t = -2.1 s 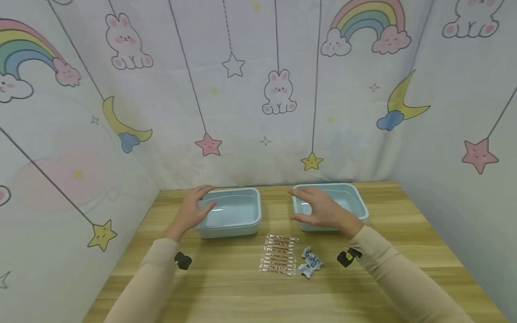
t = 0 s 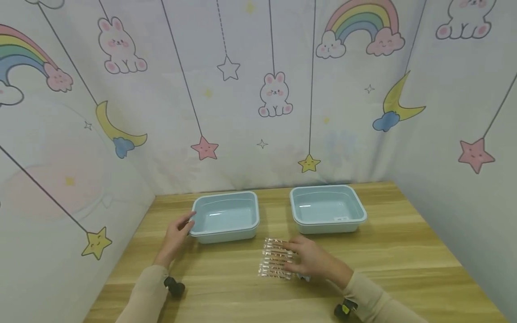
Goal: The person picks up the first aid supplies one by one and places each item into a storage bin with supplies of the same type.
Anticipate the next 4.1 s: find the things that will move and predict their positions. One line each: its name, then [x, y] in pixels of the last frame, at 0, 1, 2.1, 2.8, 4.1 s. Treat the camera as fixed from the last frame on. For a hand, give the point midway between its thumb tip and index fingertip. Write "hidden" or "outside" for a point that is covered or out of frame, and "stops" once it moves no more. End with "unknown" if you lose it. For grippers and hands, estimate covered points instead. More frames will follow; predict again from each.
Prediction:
bunch of wrapped brown cotton swabs: [275, 267] [276, 267] [277, 270] [276, 271] [269, 237]
right hand: [278, 254] [277, 265] [281, 269] [280, 269] [272, 238]

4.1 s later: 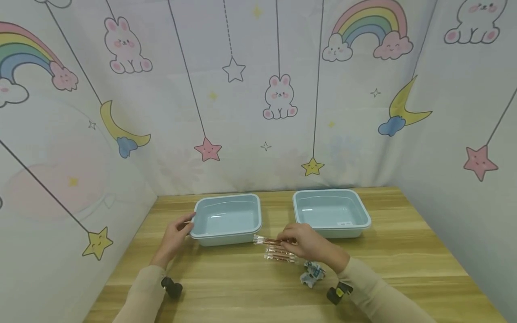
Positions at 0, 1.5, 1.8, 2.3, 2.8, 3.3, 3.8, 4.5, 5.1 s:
bunch of wrapped brown cotton swabs: [271, 241] [255, 217] [252, 215] [246, 212] [243, 211] [240, 211] [239, 213] [234, 229] [234, 229]
right hand: [274, 242] [258, 219] [255, 217] [249, 213] [245, 212] stops

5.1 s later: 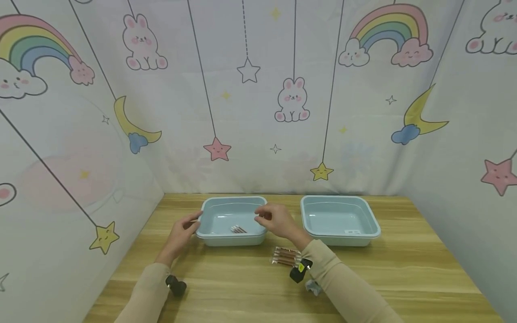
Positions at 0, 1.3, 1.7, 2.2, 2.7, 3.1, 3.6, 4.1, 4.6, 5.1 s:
right hand: [251, 215] [262, 218] [269, 219] [276, 222] [280, 227] [282, 230] [283, 234] [282, 238] stops

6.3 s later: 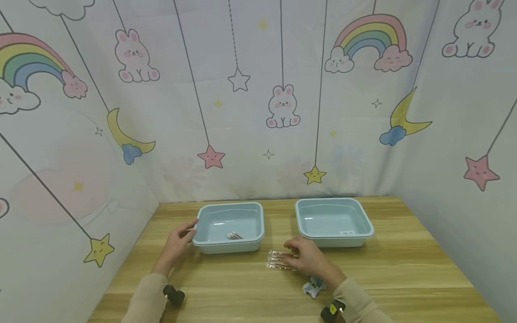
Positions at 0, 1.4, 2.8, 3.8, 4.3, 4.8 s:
right hand: [279, 252] [280, 256] [282, 262] [283, 260] stops

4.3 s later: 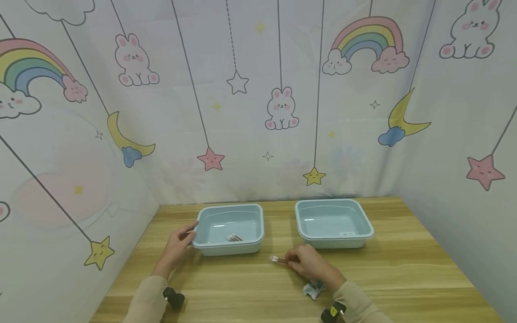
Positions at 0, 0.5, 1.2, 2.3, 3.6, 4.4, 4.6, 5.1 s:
bunch of wrapped brown cotton swabs: [284, 261] [282, 258] [279, 254] [275, 246] [266, 239] [260, 235] [258, 235] [255, 232]
right hand: [282, 260] [281, 258] [278, 254] [272, 246] [264, 239] [257, 236] [255, 235] [252, 234]

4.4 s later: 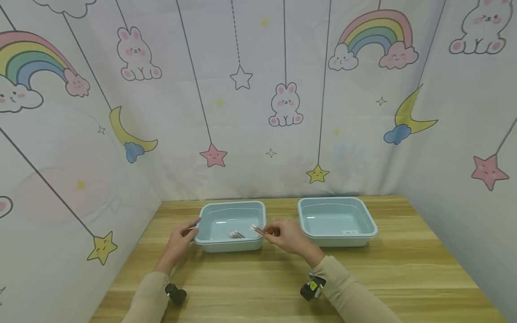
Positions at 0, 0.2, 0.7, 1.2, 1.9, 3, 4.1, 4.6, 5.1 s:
bunch of wrapped brown cotton swabs: [263, 232] [261, 232] [257, 229] [254, 228] [251, 225] [244, 233] stops
right hand: [260, 234] [258, 232] [255, 231] [251, 230] [248, 226] [256, 219] [285, 204] [306, 199] [320, 199]

